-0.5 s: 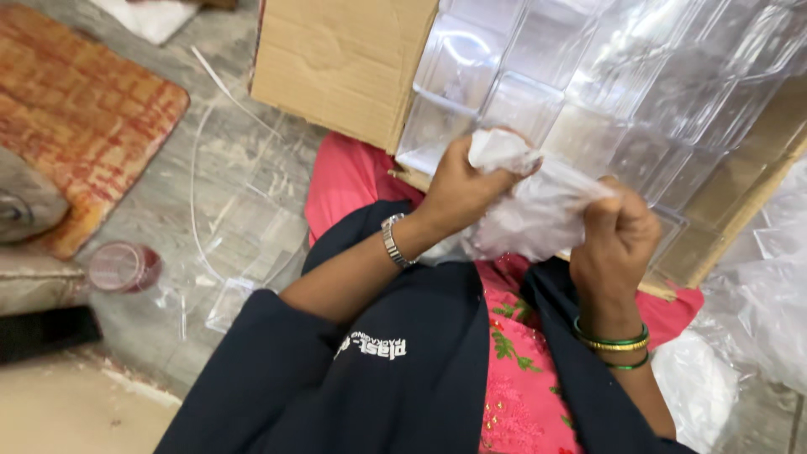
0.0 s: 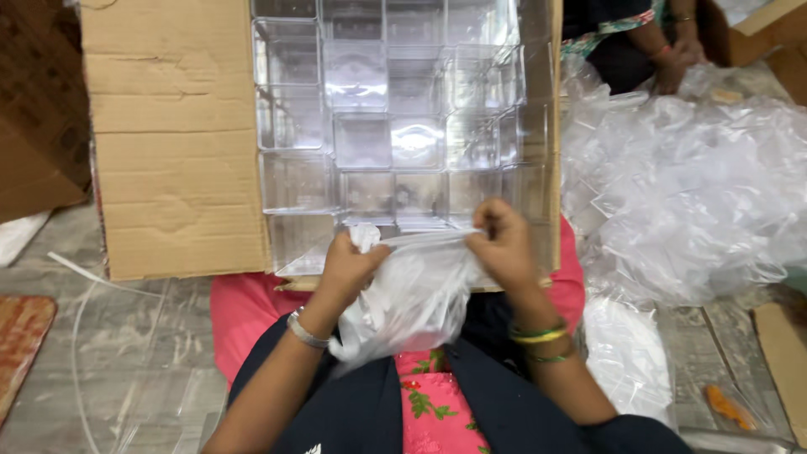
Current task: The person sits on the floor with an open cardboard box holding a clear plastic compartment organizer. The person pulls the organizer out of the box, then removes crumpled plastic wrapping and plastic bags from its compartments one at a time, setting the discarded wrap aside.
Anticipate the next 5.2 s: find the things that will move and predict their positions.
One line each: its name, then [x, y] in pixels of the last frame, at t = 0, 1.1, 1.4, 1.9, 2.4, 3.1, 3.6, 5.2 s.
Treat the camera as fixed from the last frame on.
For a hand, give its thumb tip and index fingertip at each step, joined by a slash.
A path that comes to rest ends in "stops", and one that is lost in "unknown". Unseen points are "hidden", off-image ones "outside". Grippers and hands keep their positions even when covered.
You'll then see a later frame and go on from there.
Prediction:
crumpled white cloth: [364, 237] [367, 240] [391, 246] [322, 218] [384, 221] [380, 240] [421, 261] [438, 272]
clear plastic bag: [410, 293] [425, 297] [401, 338] [669, 220] hidden hidden hidden hidden
clear plastic bag: hidden hidden hidden [360, 269] [410, 273] [434, 280] [451, 308] [394, 340]
left hand: [393, 245]/[386, 240] [394, 234]/[403, 246] [408, 242]/[402, 255] [349, 223]/[346, 210] [430, 237]/[415, 223] [423, 253]/[413, 243] [446, 267]/[447, 268] [432, 304]/[422, 301]
right hand: [464, 231]/[470, 218] [456, 248]/[435, 229] [448, 291]/[420, 267] [712, 208]/[747, 216] [550, 207]/[572, 196] [471, 253]/[469, 250] [503, 272]/[487, 279] [486, 287]/[457, 281]

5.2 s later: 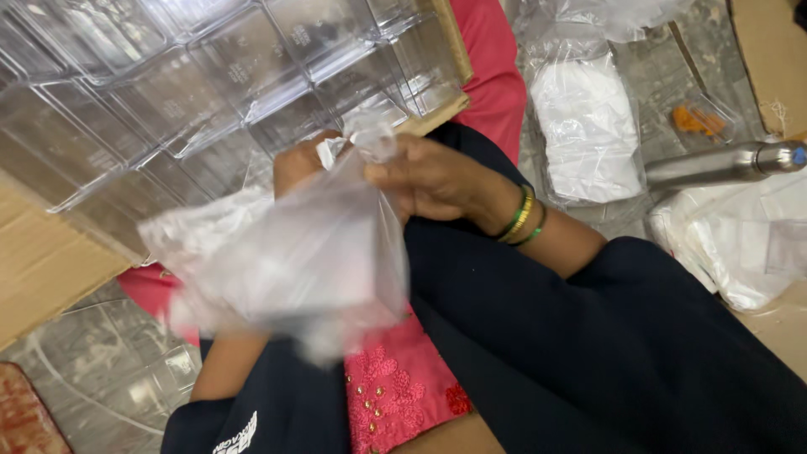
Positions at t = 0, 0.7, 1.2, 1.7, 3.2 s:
crumpled white cloth: [332, 151] [78, 250] [151, 212] [189, 138] [246, 115]
clear plastic bag: hidden [18, 383] [79, 311] [259, 178] [335, 151]
left hand: [342, 193]/[334, 191] [131, 251]/[98, 253] [180, 208]/[159, 207] [211, 114]/[232, 98] [285, 115]/[279, 121]

